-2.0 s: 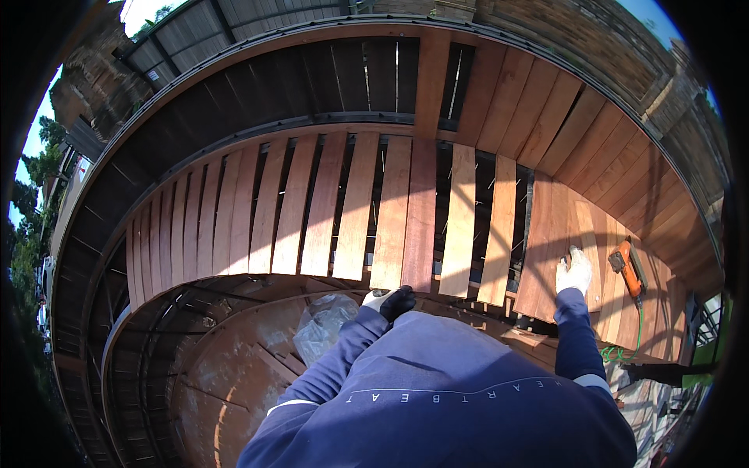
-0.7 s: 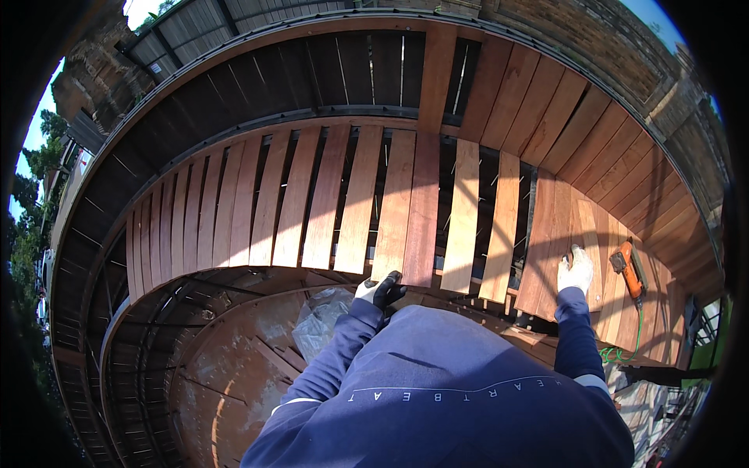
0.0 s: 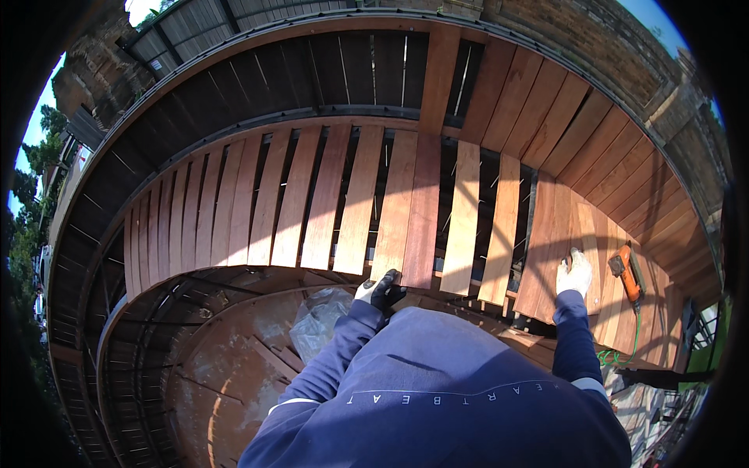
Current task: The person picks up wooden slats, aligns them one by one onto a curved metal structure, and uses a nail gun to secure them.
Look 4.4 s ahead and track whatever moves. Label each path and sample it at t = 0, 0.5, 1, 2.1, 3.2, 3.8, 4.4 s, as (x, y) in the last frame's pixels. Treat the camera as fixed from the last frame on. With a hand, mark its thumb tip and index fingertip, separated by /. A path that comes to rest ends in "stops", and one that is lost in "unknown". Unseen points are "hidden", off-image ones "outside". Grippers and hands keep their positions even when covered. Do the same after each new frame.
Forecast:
left hand: (395, 297)/(398, 278) (359, 274)/(365, 269) (350, 266)/(355, 264) (359, 276)/(360, 274) (353, 271)/(361, 269) (369, 277)/(375, 276) (318, 259)/(324, 260)

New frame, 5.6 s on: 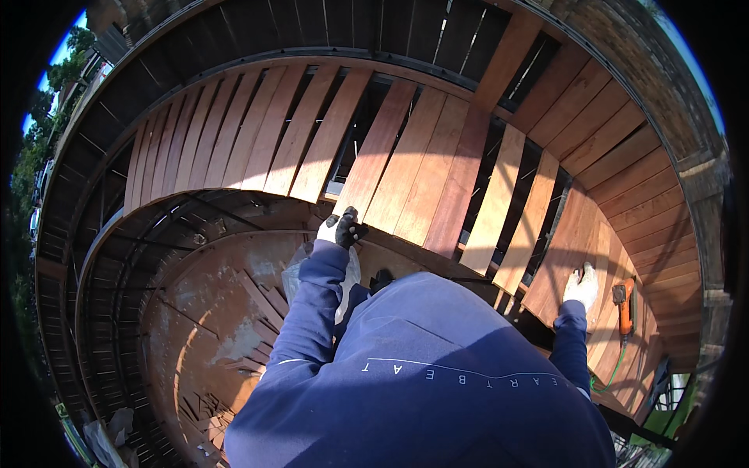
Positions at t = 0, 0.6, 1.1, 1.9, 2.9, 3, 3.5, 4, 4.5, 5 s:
light brown wooden slat: (330, 133) (330, 133) (330, 133) (331, 133) (355, 140) stops
brown wooden slat: (298, 129) (298, 129) (298, 129) (298, 129) (298, 129) (298, 129) (298, 129) (304, 126) (319, 133) (327, 135)
left hand: (347, 213)/(346, 215) (352, 212)/(356, 212) (353, 211)/(356, 212) (305, 191)/(311, 196) (331, 202)/(331, 205) (330, 199)/(332, 205) (311, 190)/(319, 204) (288, 180)/(295, 185) (312, 205)/(305, 198) (299, 197)/(304, 193)

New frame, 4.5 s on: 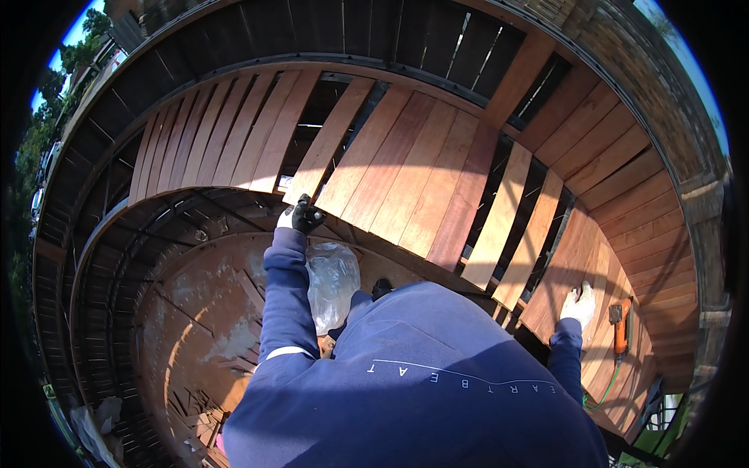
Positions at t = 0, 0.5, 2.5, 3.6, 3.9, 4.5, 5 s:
brown wooden slat: (328, 140) (335, 142) (336, 143) (341, 141) (341, 141) (341, 141) (350, 139)
left hand: (316, 212)/(310, 204) (304, 203)/(309, 199) (314, 205)/(316, 217) (330, 204)/(332, 209) (333, 207)/(336, 213) (350, 225)/(350, 236) (357, 180)/(344, 147)
right hand: (577, 291)/(586, 284) (576, 291)/(586, 284) (577, 290)/(586, 283) (575, 296)/(586, 288) (568, 291)/(582, 283) (463, 201)/(486, 182) (469, 183)/(496, 176)

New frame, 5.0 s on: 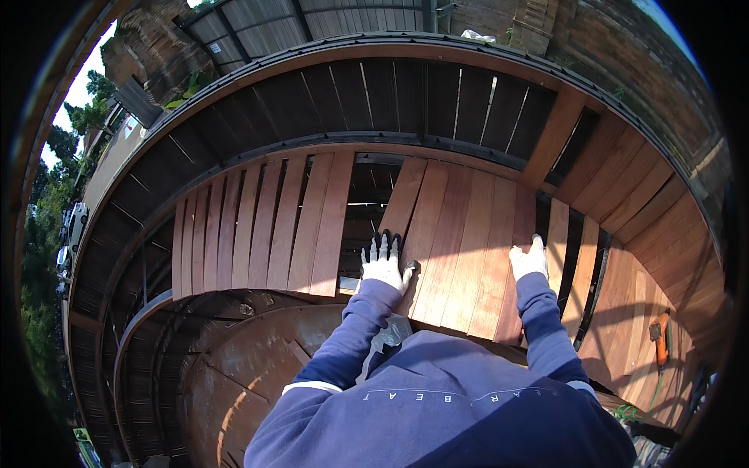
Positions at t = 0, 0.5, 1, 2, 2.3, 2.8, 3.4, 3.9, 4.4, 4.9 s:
dark red wooden slat: (520, 260) (499, 254) (496, 251) (451, 240) (451, 240) (451, 240) (451, 240) (460, 237) (467, 245) (405, 248)
light tan wooden slat: (496, 255) (496, 255) (496, 255) (473, 246) (473, 246) (492, 241) (442, 237) (403, 258) (369, 258) (369, 258)
brown wooden slat: (396, 222) (369, 220) (364, 229) stops
left hand: (412, 266)/(393, 235) (393, 254)/(374, 228) (420, 284)/(413, 252) (420, 284)/(413, 259) (432, 293)/(424, 259) (445, 290)/(439, 259) (442, 284)/(430, 250) (447, 286)/(437, 252) (453, 289)/(447, 258) (440, 272)/(418, 245)
right hand: (515, 248)/(538, 234) (494, 241)/(510, 224) (496, 257)/(510, 238) (481, 267)/(489, 247) (470, 279)/(484, 261) (498, 279)/(511, 260) (462, 275)/(478, 254) (474, 273)/(478, 254) (490, 271)/(501, 249) (452, 278)/(453, 246)

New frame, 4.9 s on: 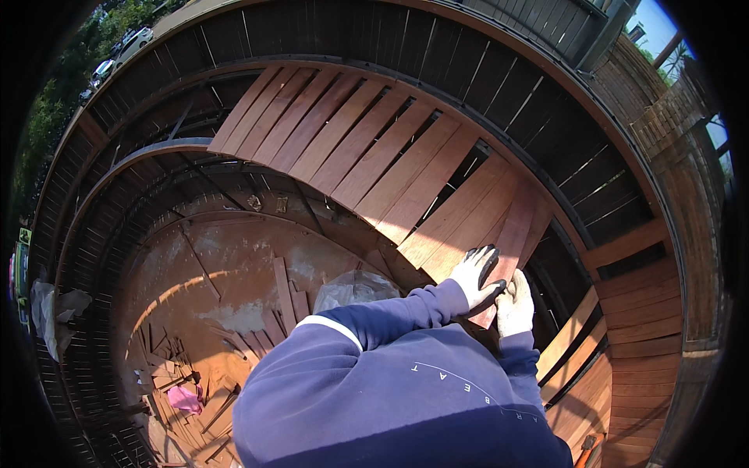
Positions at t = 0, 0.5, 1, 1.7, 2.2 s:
dark red wooden slat: (507, 248) (514, 244) (519, 256) (519, 256) (527, 252)
light tan wooden slat: (530, 238) (541, 263) (536, 267) (542, 273) (550, 276)
light brown wooden slat: (474, 225) (474, 225) (473, 220) (483, 239) (491, 222)
brown wooden slat: (453, 212) (453, 212) (460, 200) (467, 224) (474, 212)
left hand: (500, 285)/(493, 251) (478, 295)/(478, 253) (474, 239)/(461, 202) (476, 235)/(457, 198) (504, 281)/(508, 241)
right hand: (500, 295)/(513, 270) (493, 302)/(513, 285) (491, 285)/(497, 273) (509, 290)/(512, 282) (505, 289)/(507, 280)

